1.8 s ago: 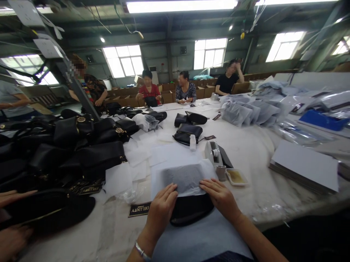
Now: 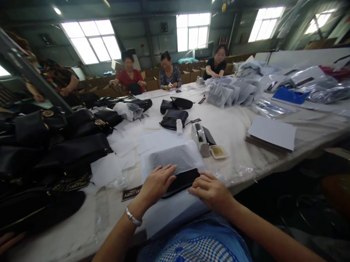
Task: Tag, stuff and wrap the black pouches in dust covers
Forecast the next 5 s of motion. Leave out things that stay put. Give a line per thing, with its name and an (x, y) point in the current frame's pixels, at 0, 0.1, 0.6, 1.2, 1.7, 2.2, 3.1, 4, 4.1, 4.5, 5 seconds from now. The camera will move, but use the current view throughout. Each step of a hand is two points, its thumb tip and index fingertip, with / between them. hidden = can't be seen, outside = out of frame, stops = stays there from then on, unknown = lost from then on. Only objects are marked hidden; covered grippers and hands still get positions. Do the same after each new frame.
strip of clear tape: hidden hidden hidden hidden hidden hidden (203, 140) (194, 155) (182, 155) (180, 150) hidden
left hand: (174, 177)/(178, 167) (173, 177)/(177, 166) (173, 177)/(172, 162) (168, 166)/(170, 158) (167, 165)/(170, 158) (177, 172)/(181, 167) stops
right hand: (195, 191)/(189, 193) (193, 183)/(186, 184) (181, 163)/(178, 165) (179, 161)/(179, 160) (180, 160)/(179, 160) (181, 156)/(181, 155) (205, 140)/(205, 141) (190, 157)/(191, 160) (183, 157)/(186, 158) (181, 152)/(185, 147) (203, 138)/(204, 143)

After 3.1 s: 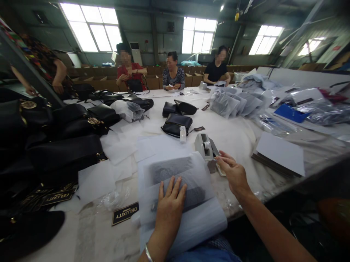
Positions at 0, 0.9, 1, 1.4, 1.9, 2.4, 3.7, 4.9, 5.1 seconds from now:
black pouch: (176, 186) (176, 186) (176, 186) (176, 186) (176, 186) (176, 186) (176, 186) (169, 182) (166, 173)
translucent white wrapping sheet: (176, 184) (176, 184) (176, 184) (176, 184) (176, 184) (176, 184) (176, 184) (171, 178) (169, 167)
strip of clear tape: (214, 158) (205, 176) (190, 174) (186, 165) hidden hidden hidden hidden hidden
strip of clear tape: hidden hidden hidden hidden (210, 153) (214, 166) (166, 177) (167, 172) hidden
left hand: (182, 195)/(187, 185) (182, 194)/(187, 185) (181, 194)/(187, 185) (181, 193)/(187, 185) (183, 194)/(187, 186) (182, 194)/(186, 186) (157, 182)/(161, 167) (162, 175)/(164, 164) (141, 166)/(140, 160)
right hand: (217, 158)/(215, 158) (200, 179)/(200, 181) (191, 177)/(193, 177) (186, 168)/(191, 161) (212, 154)/(211, 159) (218, 167)/(214, 168) (168, 184)/(174, 181) (187, 197)/(176, 176) (183, 178)/(175, 158)

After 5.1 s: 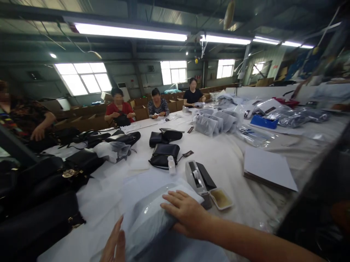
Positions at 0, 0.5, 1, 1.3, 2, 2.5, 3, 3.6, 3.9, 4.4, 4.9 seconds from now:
black pouch: (157, 222) (162, 181) (224, 142) stops
translucent white wrapping sheet: (159, 215) (161, 177) (222, 141) (226, 141) stops
black pouch with hang tag: (165, 156) (165, 156) (165, 156) (165, 156) (154, 144) (145, 183) (172, 244) (168, 231) stops
right hand: (173, 233)/(160, 206) (174, 178)/(163, 167) (219, 136)/(223, 136) (197, 134)/(196, 130) (165, 141)/(165, 141) (164, 174)/(158, 170) (182, 214)/(176, 213) (180, 207)/(180, 193) (179, 208)/(177, 197) (219, 207)/(220, 198) (169, 179)/(169, 179)

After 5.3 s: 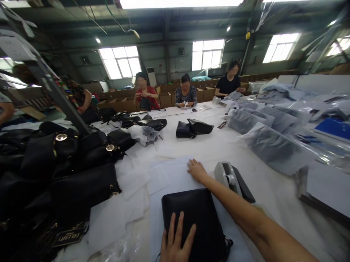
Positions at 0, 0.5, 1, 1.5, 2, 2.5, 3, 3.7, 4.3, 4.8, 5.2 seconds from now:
translucent white wrapping sheet: (183, 189) (181, 184) (181, 184) (181, 182) (188, 189) (188, 189) (191, 211) (195, 224) outside outside outside
left hand: (189, 247)/(194, 224) outside/(196, 224) (187, 248)/(190, 219) (190, 247)/(190, 216) (175, 201)/(183, 180) (167, 197)/(174, 191) (165, 233)/(172, 225) (197, 256)/(196, 228) (197, 255)/(196, 229) stops
right hand: (187, 170)/(186, 164) (189, 168)/(190, 168) (191, 170)/(188, 162) (181, 168)/(181, 162) (201, 201)/(195, 202) (206, 200)/(196, 201) (219, 225)/(209, 223) outside outside outside outside

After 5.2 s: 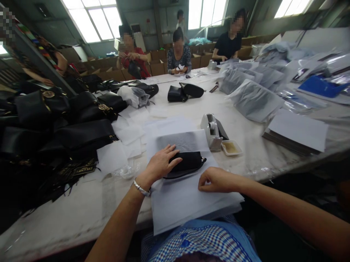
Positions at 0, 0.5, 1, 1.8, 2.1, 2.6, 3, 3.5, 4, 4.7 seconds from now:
translucent white wrapping sheet: (182, 178) (180, 161) (179, 158) (180, 161) (179, 159) (179, 158) (179, 155) (180, 151) stops
left hand: (181, 159)/(180, 151) (179, 159)/(180, 152) (172, 159)/(177, 159) (155, 189)/(154, 167) (147, 182)/(150, 164) (144, 173)/(151, 163) (156, 163)/(158, 157) (158, 150)/(160, 150) (180, 158)/(184, 152) (176, 157)/(183, 147)
right hand: (202, 189)/(200, 191) (190, 156)/(195, 160) (182, 167)/(179, 148) (186, 158)/(180, 158) (187, 158)/(179, 155) (188, 157)/(179, 154) (190, 156)/(180, 153) (183, 144)/(185, 146) (182, 142)/(183, 142) (217, 131)/(215, 135)

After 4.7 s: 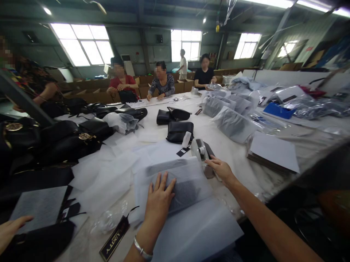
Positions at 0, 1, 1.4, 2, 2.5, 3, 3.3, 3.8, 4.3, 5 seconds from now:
black pouch with hang tag: (173, 186) (173, 186) (173, 186) (173, 186) (173, 186) (173, 186) (173, 186) (173, 186) (173, 186) (169, 193)
translucent white wrapping sheet: (173, 185) (173, 185) (173, 185) (173, 185) (173, 185) (173, 185) (173, 185) (173, 185) (173, 185) (166, 191)
strip of clear tape: (206, 158) (211, 175) (178, 168) (182, 169) (182, 169) (182, 169) (182, 169) hidden hidden hidden
strip of clear tape: hidden hidden hidden hidden (208, 158) (211, 176) (206, 172) (155, 175) (156, 173) hidden
right hand: (207, 159)/(206, 161) (212, 178)/(211, 179) (179, 172)/(182, 171) (199, 149)/(200, 149) (209, 161)/(208, 163) (209, 175)/(210, 179) (209, 176)/(204, 175) (159, 178)/(162, 177) (153, 170)/(162, 170) (158, 161)/(154, 171)

